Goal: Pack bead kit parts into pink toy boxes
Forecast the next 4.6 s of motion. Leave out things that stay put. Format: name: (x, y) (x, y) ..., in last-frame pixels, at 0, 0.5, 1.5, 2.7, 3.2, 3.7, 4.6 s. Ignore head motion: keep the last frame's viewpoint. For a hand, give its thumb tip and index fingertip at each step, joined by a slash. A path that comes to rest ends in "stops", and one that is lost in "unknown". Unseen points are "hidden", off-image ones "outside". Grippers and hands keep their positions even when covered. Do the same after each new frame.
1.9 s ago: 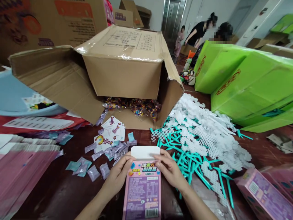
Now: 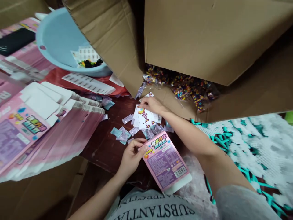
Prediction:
pink toy box: (165, 163) (166, 162) (171, 162) (163, 174) (168, 180) (165, 187) (170, 186)
white pattern card: (146, 117) (143, 117) (180, 93) (197, 141) (204, 145) (211, 148) (213, 150)
white plastic pegboard: hidden hidden hidden hidden (191, 142) (195, 134) (190, 144)
left hand: (146, 146)/(142, 149) (144, 144)/(143, 143) (163, 167)/(181, 148) (168, 166)/(160, 150) (171, 177)/(161, 156) (172, 176)/(161, 161) (175, 176)/(168, 160)
right hand: (139, 107)/(141, 108) (139, 107)/(146, 110) (182, 94)/(178, 85) (204, 141)/(200, 135) (207, 145)/(202, 139) (217, 150)/(212, 139) (220, 158)/(205, 145)

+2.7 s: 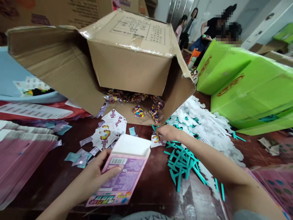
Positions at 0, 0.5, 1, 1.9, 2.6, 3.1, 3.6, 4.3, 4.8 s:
pink toy box: (120, 176) (125, 180) (124, 189) (128, 185) (130, 191) (133, 187) (135, 187) (129, 187) (126, 184)
white pattern card: (157, 141) (164, 143) (155, 141) (154, 143) (147, 151) (144, 147) (147, 143) (150, 139) (148, 147)
bag of colorful beads: hidden hidden hidden (171, 148) (168, 143) (168, 142) (166, 146) (164, 150) (167, 147)
white plastic pegboard: hidden (153, 143) (143, 132) (142, 141) hidden hidden hidden (144, 153) (139, 142)
left hand: (122, 165)/(120, 156) (124, 173)/(121, 162) (128, 174)/(122, 167) (130, 171)/(128, 163) (132, 171)/(134, 163) (127, 174)/(131, 162) (138, 167)/(137, 163) (127, 166)/(129, 164) (130, 162)/(130, 160)
right hand: (161, 138)/(158, 134) (165, 141)/(161, 137) (158, 138)/(156, 132) (159, 143)/(155, 139) (154, 146)/(151, 142) (149, 146)/(147, 138) unknown

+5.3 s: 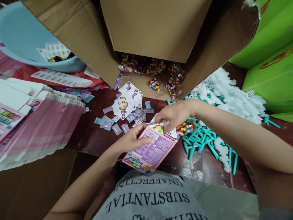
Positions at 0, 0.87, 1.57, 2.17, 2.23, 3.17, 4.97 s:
pink toy box: (150, 150) (81, 133) (141, 137) (148, 133) (148, 134) (162, 138) outside
teal plastic tool: hidden (175, 110) (153, 135) (142, 130) (143, 131) (173, 131) hidden
left hand: (152, 141)/(151, 132) (97, 142)/(87, 142) (136, 149)/(130, 135) (145, 150)/(132, 128) (146, 149)/(129, 124) (155, 145)/(138, 126) unknown
right hand: (166, 132)/(160, 130) (172, 115)/(170, 114) (160, 131)/(157, 129) (161, 130)/(153, 116) (163, 132)/(158, 117) (177, 145)/(181, 124) outside

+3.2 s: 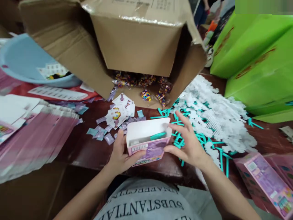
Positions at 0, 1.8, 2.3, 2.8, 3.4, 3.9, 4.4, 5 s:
pink toy box: (148, 142) (292, 187) hidden hidden hidden hidden hidden hidden
pink toy box: (6, 128) hidden outside outside (134, 132) (139, 140) (142, 141) (139, 140)
right hand: (162, 148)/(163, 129) (283, 144)/(271, 149) unknown

